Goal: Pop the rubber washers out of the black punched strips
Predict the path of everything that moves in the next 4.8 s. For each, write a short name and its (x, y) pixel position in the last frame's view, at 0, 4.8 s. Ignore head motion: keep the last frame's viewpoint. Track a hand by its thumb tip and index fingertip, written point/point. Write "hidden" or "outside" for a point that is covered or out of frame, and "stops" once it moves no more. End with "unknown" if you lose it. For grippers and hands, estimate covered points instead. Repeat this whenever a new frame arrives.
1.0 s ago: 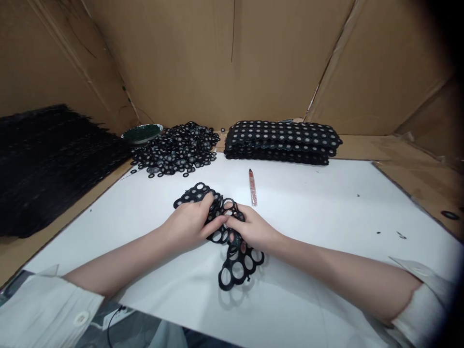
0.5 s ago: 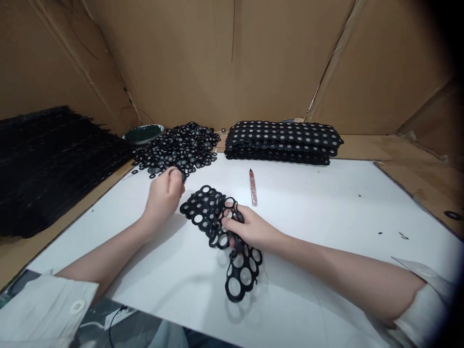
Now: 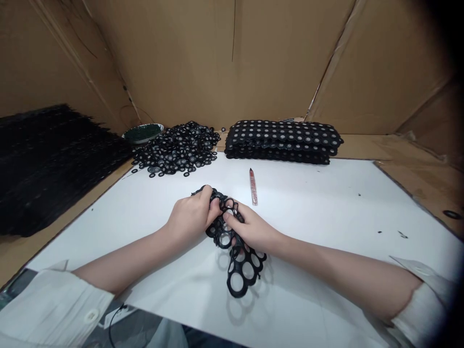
black punched rubber strip: (231, 238) (233, 227)
right hand: (223, 214)/(220, 213) (225, 210)/(232, 219)

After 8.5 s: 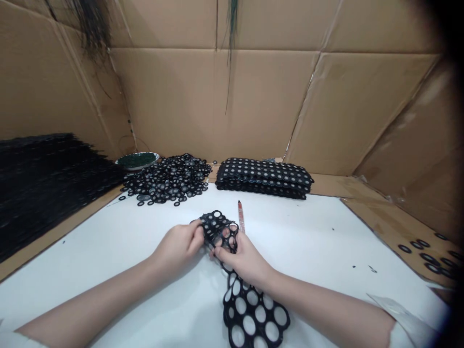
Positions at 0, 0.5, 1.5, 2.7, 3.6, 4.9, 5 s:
black punched rubber strip: (238, 278) (239, 279) (240, 284) (235, 297) (237, 303) (234, 303) (235, 299)
left hand: (203, 232)/(201, 243) (209, 242)/(205, 248) (215, 249)/(210, 252) (204, 222)/(198, 231) (218, 241)/(210, 243) (210, 227)/(203, 242) (195, 211)/(193, 230)
right hand: (217, 250)/(224, 240) (219, 246)/(223, 242) (216, 247)/(218, 249) (216, 257)/(213, 253) (212, 253)/(208, 261) (216, 249)/(217, 256) (219, 246)/(221, 255)

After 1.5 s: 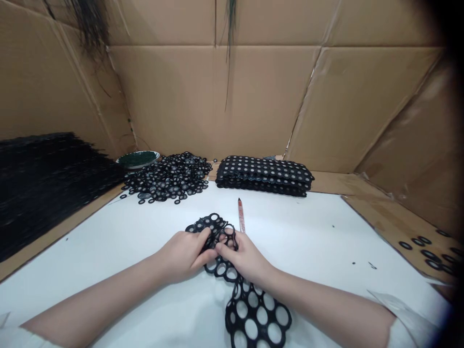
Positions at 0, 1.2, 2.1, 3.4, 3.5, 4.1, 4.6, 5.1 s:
black punched rubber strip: (239, 280) (234, 293) (236, 299) (232, 298) (234, 294) (235, 297) (236, 299) (240, 298)
handful of black rubber washers: hidden hidden hidden hidden (200, 217) (203, 223) (204, 228) (205, 229)
left hand: (214, 246)/(209, 248) (203, 220)/(198, 229) (218, 238)/(210, 240) (209, 224)/(202, 239) (195, 209)/(193, 227) (214, 239)/(207, 244) (210, 224)/(203, 238) (208, 233)/(202, 235)
right hand: (215, 244)/(218, 246) (215, 253)/(213, 250) (211, 250)/(207, 258) (215, 246)/(216, 253) (218, 242)/(220, 251) (216, 244)/(215, 250) (212, 251)/(217, 254) (211, 249)/(218, 254)

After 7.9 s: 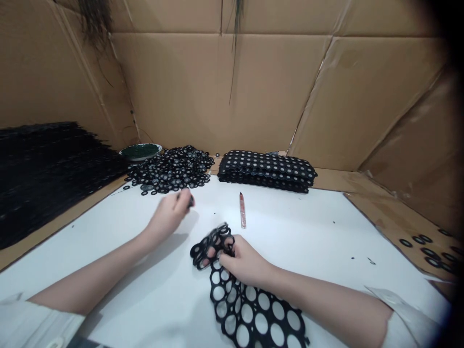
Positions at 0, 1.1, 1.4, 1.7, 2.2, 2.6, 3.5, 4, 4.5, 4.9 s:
black punched rubber strip: (239, 292) (238, 291) (238, 291) (239, 290) (240, 284) (241, 284) (241, 287) (244, 280) (244, 285) (245, 285)
handful of black rubber washers: (190, 201) (195, 214) (196, 215) (198, 217) (196, 218) (205, 225) (200, 223) (183, 202) (203, 223) (207, 227)
left hand: (192, 197)/(194, 212) (200, 207)/(201, 213) (221, 232)/(216, 227) (208, 212)/(208, 222) (206, 215)/(205, 220) (216, 225)/(211, 228) (218, 224)/(220, 230) (194, 198)/(193, 201) (210, 223)/(214, 223) (221, 227)/(222, 228)
right hand: (220, 255)/(205, 256) (216, 239)/(214, 243) (216, 240)/(216, 245) (218, 241)/(217, 242) (218, 230)/(220, 239) (218, 231)/(218, 237) (217, 237)/(217, 246) (225, 228)/(229, 234) (220, 229)/(222, 233) (222, 230)/(218, 233)

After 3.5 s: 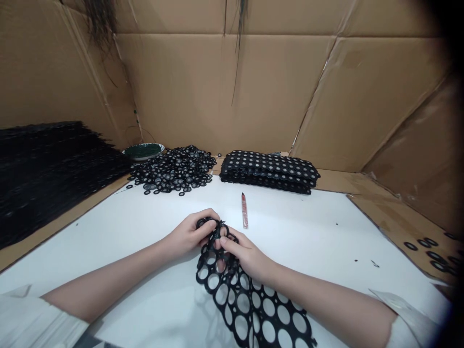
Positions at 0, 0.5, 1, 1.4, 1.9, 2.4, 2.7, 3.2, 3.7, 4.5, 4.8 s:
black punched rubber strip: (242, 286) (245, 280) (245, 285) (246, 285) (247, 283) (249, 284) (248, 284) (246, 280) (250, 281) stops
handful of black rubber washers: (202, 222) (185, 201) (205, 222) (209, 226) (198, 213) (208, 231) (209, 227) (204, 230) (208, 230) (197, 212) (203, 226)
left hand: (220, 223)/(222, 229) (197, 197)/(195, 200) (212, 222)/(215, 222) (223, 226)/(224, 227) (209, 210)/(209, 215) (214, 227)/(217, 225) (221, 224)/(219, 227) (211, 225)/(212, 224) (218, 229)/(220, 233) (201, 212)/(203, 210) (210, 226)/(214, 224)
right hand: (219, 236)/(219, 246) (227, 227)/(231, 233) (222, 228)/(223, 233) (224, 230)/(220, 233) (221, 228)/(223, 235) (223, 228)/(226, 239) (222, 229)/(222, 236) (217, 234)/(220, 231) (223, 232)/(226, 236) (221, 227)/(222, 230) (221, 230)/(225, 229)

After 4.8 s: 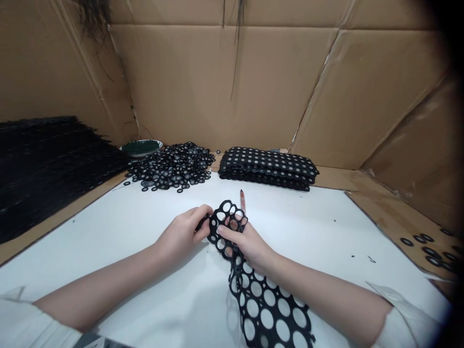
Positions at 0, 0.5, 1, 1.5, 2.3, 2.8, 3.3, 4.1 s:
black punched rubber strip: (250, 276) (250, 276) (251, 277) (251, 277) (251, 278) (246, 270) (234, 257) (229, 267)
handful of black rubber washers: (201, 222) (197, 212) (201, 222) (202, 220) (211, 235) (167, 187) (173, 145) hidden
left hand: (208, 223)/(212, 221) (208, 208)/(207, 212) (212, 221)/(212, 223) (216, 219)/(215, 224) (225, 241)/(222, 236) (171, 179)/(172, 183) (179, 148)/(177, 145) (203, 222)/(201, 234)
right hand: (219, 226)/(223, 226) (222, 224)/(224, 227) (224, 220)/(226, 222) (224, 222)/(228, 223) (227, 221)/(232, 225) (222, 224)/(229, 226) (218, 229)/(224, 231) (215, 234)/(215, 227)

